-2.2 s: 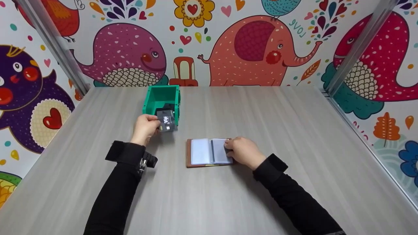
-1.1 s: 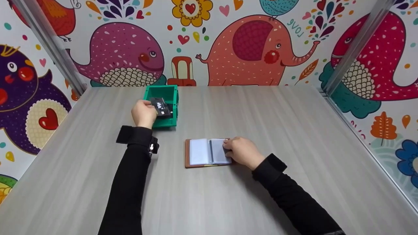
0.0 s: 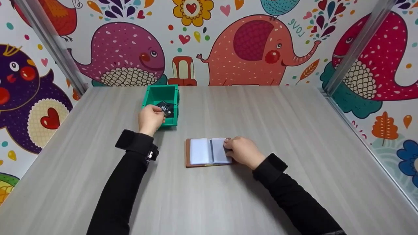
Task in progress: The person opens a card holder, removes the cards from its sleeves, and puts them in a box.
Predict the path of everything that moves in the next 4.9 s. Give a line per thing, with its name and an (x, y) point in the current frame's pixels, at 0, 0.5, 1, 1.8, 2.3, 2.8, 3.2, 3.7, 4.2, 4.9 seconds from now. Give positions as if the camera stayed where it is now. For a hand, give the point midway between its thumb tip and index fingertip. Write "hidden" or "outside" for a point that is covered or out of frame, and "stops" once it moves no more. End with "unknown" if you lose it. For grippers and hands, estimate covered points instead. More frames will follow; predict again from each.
left hand: (162, 114) (177, 128) (187, 139) (195, 152) (194, 158) stops

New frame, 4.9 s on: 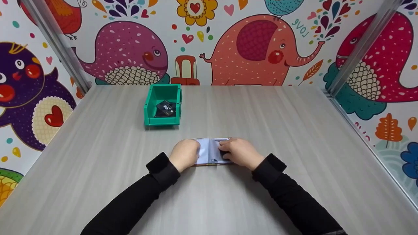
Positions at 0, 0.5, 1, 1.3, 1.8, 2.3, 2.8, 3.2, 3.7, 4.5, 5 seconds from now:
left hand: (196, 157) (199, 158) (209, 162) (211, 161) (210, 161) (210, 161) (209, 153) (202, 152) (197, 150) (193, 154) (192, 155)
right hand: (222, 155) (221, 156) (221, 156) (221, 156) (223, 155) (224, 148) (226, 145) (226, 150) (226, 153) stops

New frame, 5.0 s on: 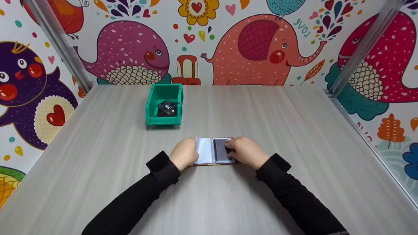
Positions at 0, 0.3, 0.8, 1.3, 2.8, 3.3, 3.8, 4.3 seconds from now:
left hand: (193, 155) (194, 155) (194, 154) (194, 153) (211, 153) (210, 153) (211, 152) (214, 152)

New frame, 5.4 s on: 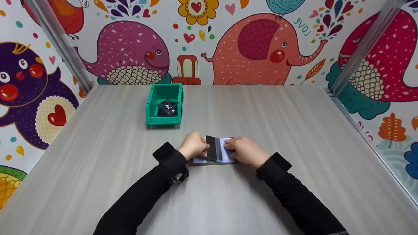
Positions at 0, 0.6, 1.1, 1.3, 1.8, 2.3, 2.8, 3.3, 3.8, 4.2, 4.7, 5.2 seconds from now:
plain dark gray card: (214, 148) (208, 148) (205, 148) (204, 147) (194, 141) (172, 128) (163, 116) (162, 107) (164, 105) (168, 108) stops
left hand: (207, 150) (201, 149) (198, 148) (197, 148) (187, 142) (163, 129) (154, 117) (152, 109) (153, 106) (156, 106) (157, 108) (164, 113)

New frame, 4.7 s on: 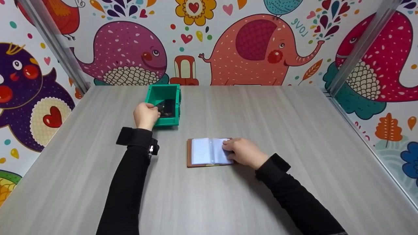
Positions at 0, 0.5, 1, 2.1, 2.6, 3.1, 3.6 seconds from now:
left hand: (154, 110) (162, 114) (179, 129) (186, 144) (192, 160) stops
right hand: (227, 158) (227, 158) (228, 158) (229, 157) (230, 157) (224, 156) (219, 155)

